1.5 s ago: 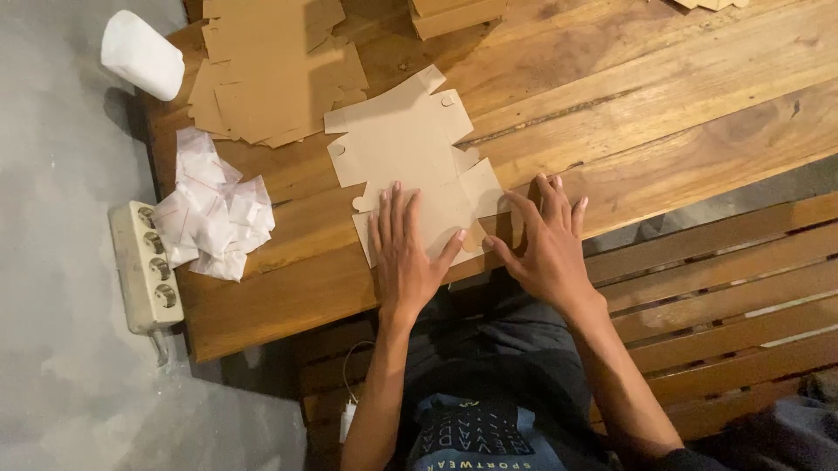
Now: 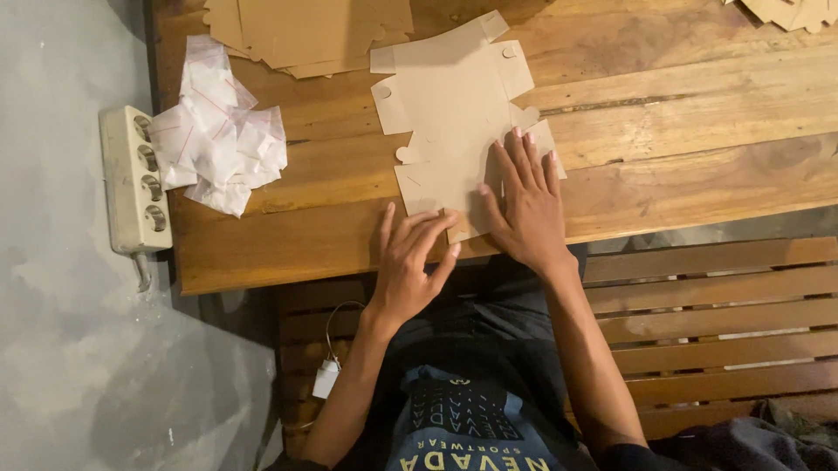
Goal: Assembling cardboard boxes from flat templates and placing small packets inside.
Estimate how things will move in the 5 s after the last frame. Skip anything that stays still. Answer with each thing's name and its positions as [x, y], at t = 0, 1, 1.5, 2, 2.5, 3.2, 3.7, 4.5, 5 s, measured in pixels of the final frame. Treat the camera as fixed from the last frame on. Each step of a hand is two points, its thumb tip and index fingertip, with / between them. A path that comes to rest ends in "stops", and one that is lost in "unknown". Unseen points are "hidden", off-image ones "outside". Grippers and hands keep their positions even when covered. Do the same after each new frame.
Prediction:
left hand: [462, 245]/[458, 217] [449, 222]/[432, 189] [449, 227]/[426, 189] [445, 210]/[427, 174] [447, 232]/[424, 190] [446, 230]/[448, 220] [451, 201]/[431, 201] [549, 238]/[517, 174] [548, 232]/[512, 179]
right hand: [482, 189]/[494, 144] [453, 211]/[494, 144] [453, 211]/[493, 145] [452, 211]/[494, 145] [452, 213]/[492, 147] [560, 203]/[535, 191] [521, 188]/[543, 177] [528, 183]/[529, 174] [515, 155]/[566, 107]

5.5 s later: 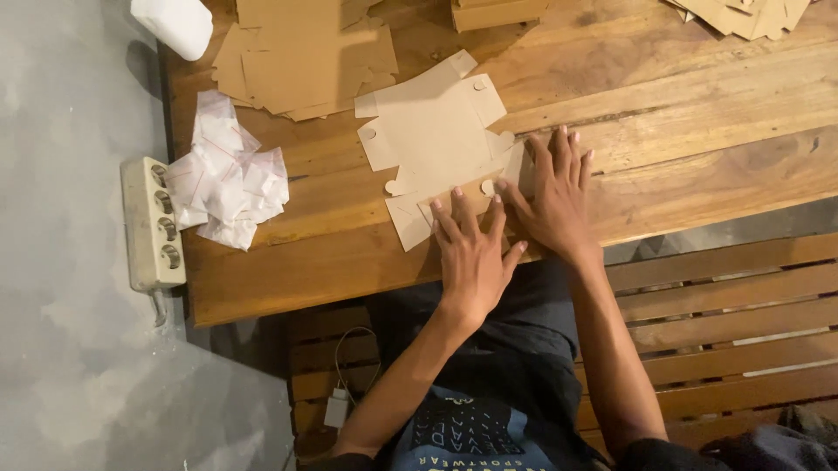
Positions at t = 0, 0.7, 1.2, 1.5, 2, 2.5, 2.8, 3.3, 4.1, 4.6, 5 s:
flat cardboard box template, pale inside and brown outside: [440, 149] [452, 162] [451, 164] [448, 163] [450, 162] [450, 162] [450, 163] [447, 167] [451, 158] stops
left hand: [527, 243]/[495, 198] [515, 272]/[497, 218] [505, 278]/[496, 221] [505, 274]/[497, 218] [507, 273]/[496, 217] [504, 274]/[495, 217] [505, 274]/[496, 220] [506, 296]/[471, 209] [435, 225]/[433, 202] [423, 206]/[418, 199] [426, 228]/[420, 216]
right hand: [495, 185]/[530, 138] [498, 188]/[539, 149] [500, 220]/[535, 179] [504, 210]/[536, 164] [496, 192]/[534, 148] [505, 214]/[530, 175] [496, 186]/[521, 142] [506, 235]/[498, 183] [463, 244]/[436, 214] stops

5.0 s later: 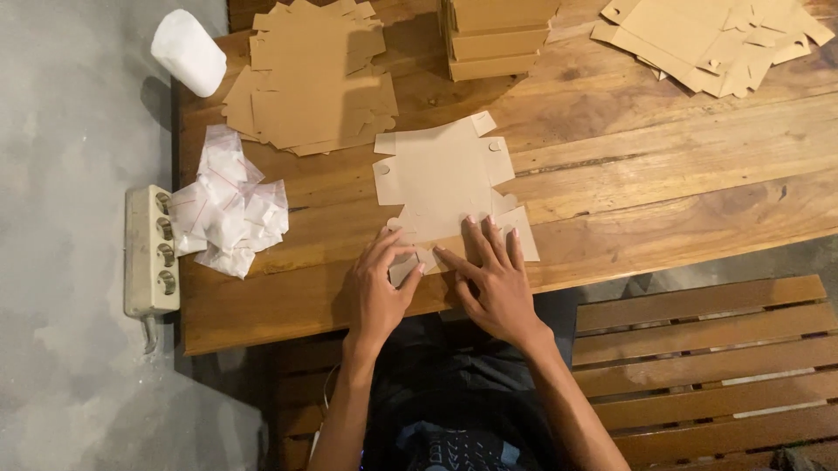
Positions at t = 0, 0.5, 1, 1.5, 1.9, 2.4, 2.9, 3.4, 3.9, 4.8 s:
flat cardboard box template, pale inside and brown outside: [449, 200] [446, 199] [446, 199] [446, 198] [445, 197] [447, 199] [449, 198] [434, 210] [457, 236] [450, 244]
left hand: [422, 263]/[416, 252] [414, 246]/[407, 228] [421, 262]/[410, 234] [418, 254]/[405, 227] [417, 249]/[399, 219] [422, 270]/[394, 229] [424, 262]/[415, 247] [430, 295]/[444, 288] [527, 326]/[527, 304] [445, 279]/[451, 215]
right hand: [459, 278]/[434, 250] [458, 278]/[434, 251] [458, 278]/[434, 250] [457, 277]/[434, 250] [457, 278]/[433, 249] [458, 277]/[434, 250] [508, 265]/[495, 232] [520, 249]/[528, 225] [542, 265]/[573, 202] [472, 276]/[463, 248]

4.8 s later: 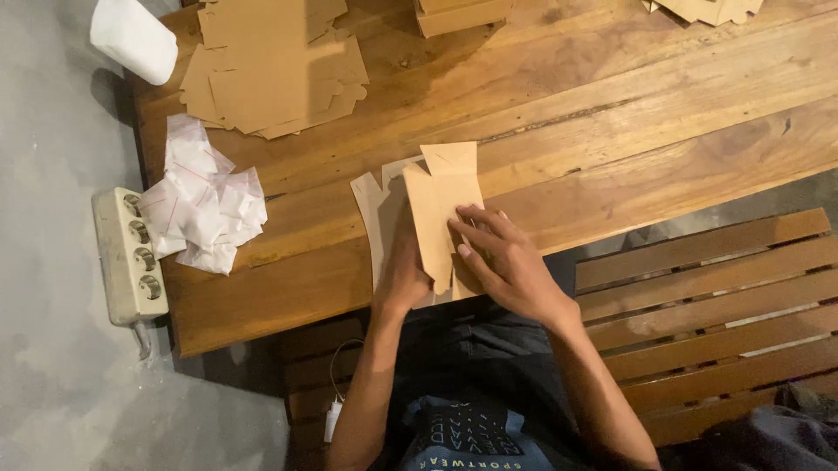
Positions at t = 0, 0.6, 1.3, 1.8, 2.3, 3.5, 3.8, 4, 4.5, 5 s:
left hand: [435, 257]/[433, 188] [432, 237]/[428, 202] [463, 256]/[438, 193] stops
right hand: [460, 252]/[449, 223] [452, 255]/[437, 223] [471, 235]/[505, 190] [464, 157]/[495, 121] [458, 169]/[487, 131] [465, 120]/[479, 86] [446, 145]/[469, 107] [456, 181]/[471, 144] [470, 216]/[489, 178] [449, 149]/[478, 112]

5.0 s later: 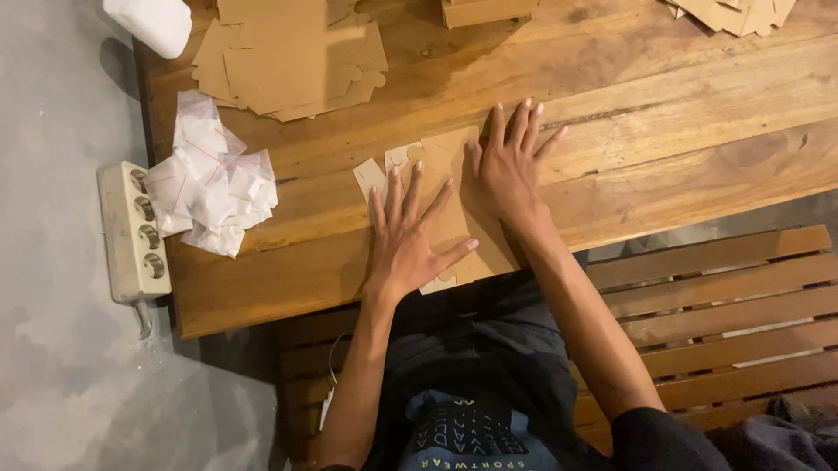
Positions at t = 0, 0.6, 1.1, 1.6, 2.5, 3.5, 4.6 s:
flat cardboard box template, pale inside and brown outside: [439, 209] [436, 209] [438, 212] [446, 211] [462, 203] [498, 196] [504, 191]
left hand: [478, 247]/[451, 181] [479, 247]/[450, 181] [449, 223]/[391, 171] [434, 203]/[405, 154] [394, 220]/[359, 187] [486, 231]/[488, 187] [455, 192]/[419, 156]
right hand: [466, 143]/[498, 107] [482, 193]/[511, 156] [488, 223]/[514, 187] [513, 166]/[510, 141] [430, 218]/[453, 171] [603, 180]/[557, 148] [480, 206]/[495, 164]

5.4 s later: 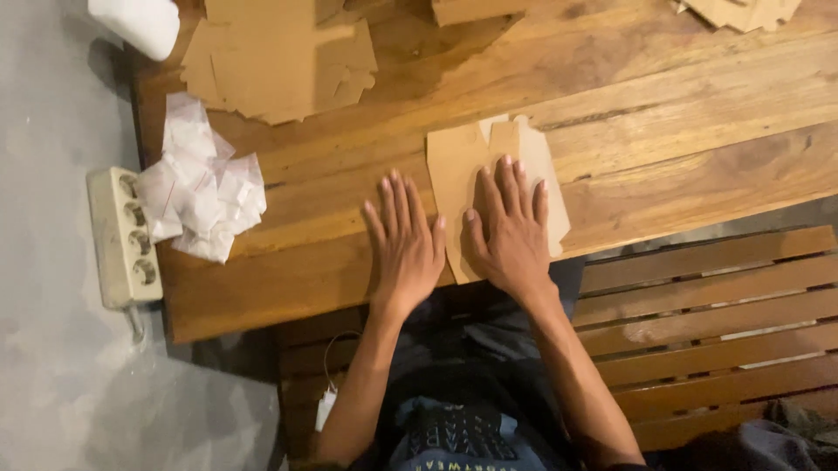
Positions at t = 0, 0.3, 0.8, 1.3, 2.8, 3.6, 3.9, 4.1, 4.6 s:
left hand: [442, 220]/[409, 181] [445, 232]/[413, 189] [429, 164]/[398, 127] [451, 238]/[422, 192] [448, 240]/[405, 188] [436, 184]/[392, 137] [434, 170]/[394, 124] [436, 195]/[395, 144] [451, 249]/[408, 185]

